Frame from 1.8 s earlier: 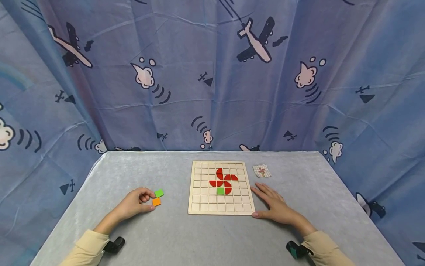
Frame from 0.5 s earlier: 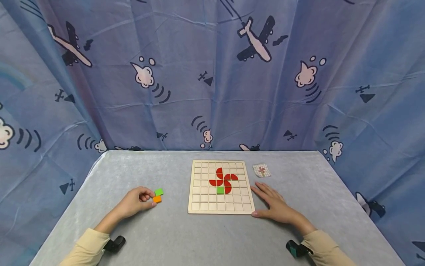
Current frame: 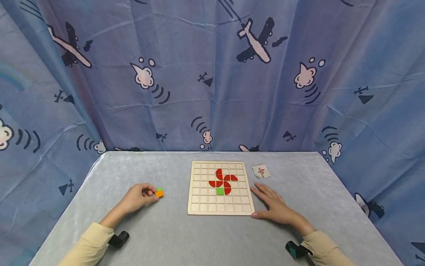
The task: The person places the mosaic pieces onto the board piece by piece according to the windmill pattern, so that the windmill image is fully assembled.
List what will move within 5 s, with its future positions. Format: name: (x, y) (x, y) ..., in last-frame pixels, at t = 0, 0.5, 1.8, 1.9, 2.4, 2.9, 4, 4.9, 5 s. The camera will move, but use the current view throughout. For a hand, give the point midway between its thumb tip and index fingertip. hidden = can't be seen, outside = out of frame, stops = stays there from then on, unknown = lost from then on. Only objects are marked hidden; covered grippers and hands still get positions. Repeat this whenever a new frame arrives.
orange square mosaic tile: (159, 194) (173, 192) (211, 197) (212, 197) (218, 198) stops
left hand: (165, 195) (179, 193) (216, 198) (217, 198) (223, 198) stops

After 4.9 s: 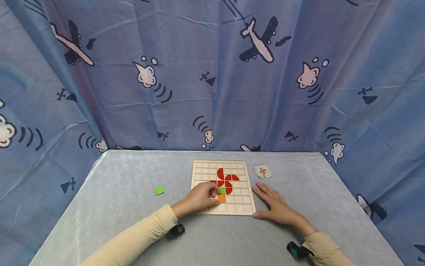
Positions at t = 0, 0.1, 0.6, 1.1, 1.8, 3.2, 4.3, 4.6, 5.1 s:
green square mosaic tile: (160, 191) (160, 191) (160, 191) (160, 191) (160, 191) (160, 190) (163, 189) (164, 189) (172, 188)
left hand: (227, 198) (227, 198) (225, 199) (208, 191) (168, 185) (166, 191) (168, 189) (170, 189) (177, 189)

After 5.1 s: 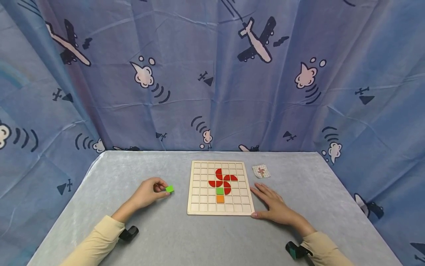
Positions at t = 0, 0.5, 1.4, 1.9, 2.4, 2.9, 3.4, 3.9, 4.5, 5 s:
green square mosaic tile: (170, 189) (177, 190) (193, 196) (203, 199) (213, 201) (218, 203) (220, 206) stops
left hand: (175, 190) (183, 191) (199, 197) (208, 200) (218, 202) (223, 205) (225, 206) stops

